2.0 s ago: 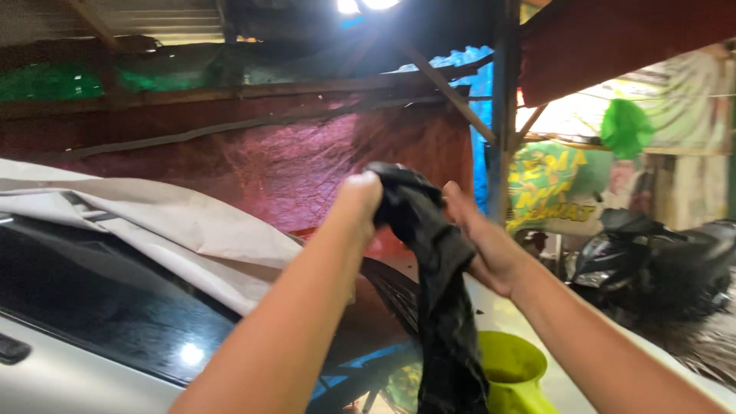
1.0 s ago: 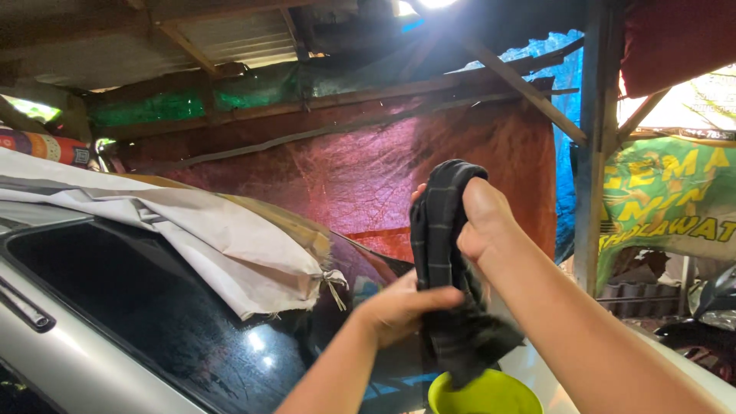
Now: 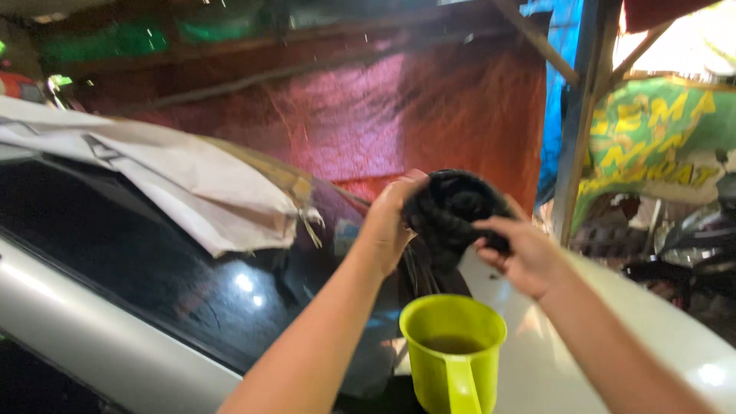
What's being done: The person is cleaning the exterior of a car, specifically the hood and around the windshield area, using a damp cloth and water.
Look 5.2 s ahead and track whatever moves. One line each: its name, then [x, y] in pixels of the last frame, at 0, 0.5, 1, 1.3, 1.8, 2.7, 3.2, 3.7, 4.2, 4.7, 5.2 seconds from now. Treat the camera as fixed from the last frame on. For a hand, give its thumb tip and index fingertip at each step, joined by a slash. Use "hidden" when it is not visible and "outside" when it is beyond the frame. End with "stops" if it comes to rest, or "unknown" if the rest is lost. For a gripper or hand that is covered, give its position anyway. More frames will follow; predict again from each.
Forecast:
dark plaid cloth: [454, 214] [436, 239] [432, 283] [431, 264] [451, 266] [444, 245] [365, 198] [197, 248] outside outside outside
left hand: [416, 188]/[414, 184] [356, 195]/[396, 196] [373, 229]/[477, 264] [425, 225]/[462, 244] [484, 293]/[479, 295] [461, 280]/[446, 244] [332, 235]/[352, 227] [172, 135]/[208, 147] outside outside outside
right hand: [474, 225]/[478, 209] [493, 207]/[429, 225] [426, 225]/[419, 245] [469, 196]/[422, 209] [443, 212]/[447, 220] [450, 192]/[457, 199] [384, 122]/[378, 121] [204, 176]/[160, 91] outside outside outside

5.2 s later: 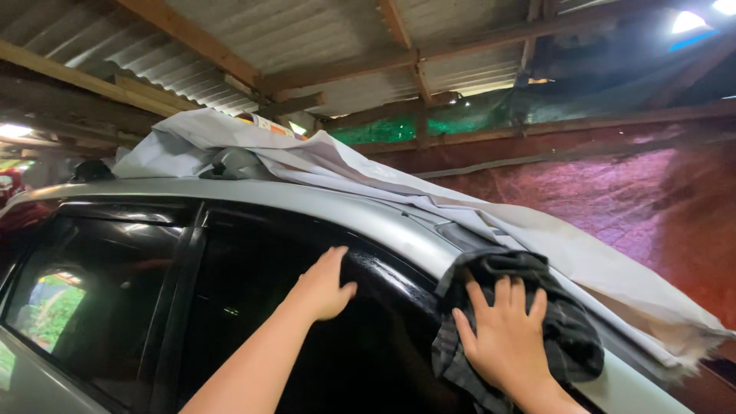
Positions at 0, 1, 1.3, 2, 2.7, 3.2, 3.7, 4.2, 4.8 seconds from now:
dark plaid cloth: [515, 322] [342, 221] [318, 219] [337, 221] [271, 200] [268, 201] [236, 199] [253, 188] [213, 189]
left hand: [357, 288]/[342, 245] [295, 244]/[287, 181] [271, 235]/[263, 181] [203, 194]/[211, 189] [176, 215]/[177, 199] [171, 217]/[172, 202] [173, 216]/[173, 200] [169, 203]/[171, 173] [162, 188]/[167, 171]
right hand: [457, 313]/[472, 275] [303, 236]/[307, 202] [278, 230]/[286, 199] [310, 220]/[314, 200] [247, 203]/[257, 178] [241, 199]/[255, 174] [210, 201]/[220, 181] [234, 195]/[249, 171] [189, 193]/[200, 170]

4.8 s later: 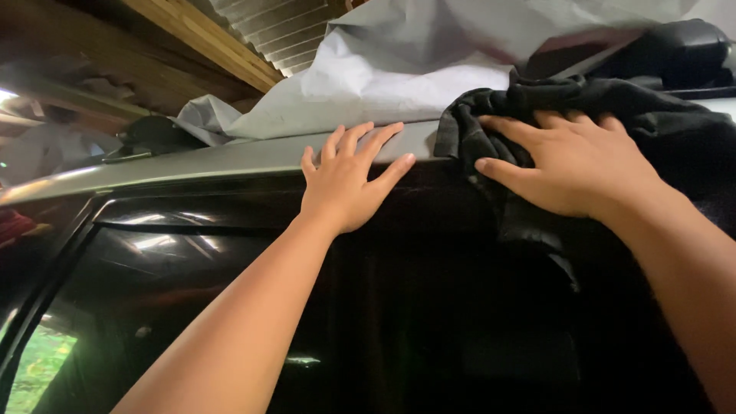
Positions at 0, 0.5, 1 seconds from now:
dark plaid cloth: [581, 155] [631, 170] [465, 198]
left hand: [410, 161]/[396, 126] [385, 172]/[379, 131] [236, 208]/[228, 174]
right hand: [486, 170]/[491, 117] [530, 175]/[558, 122] [399, 198]/[429, 166]

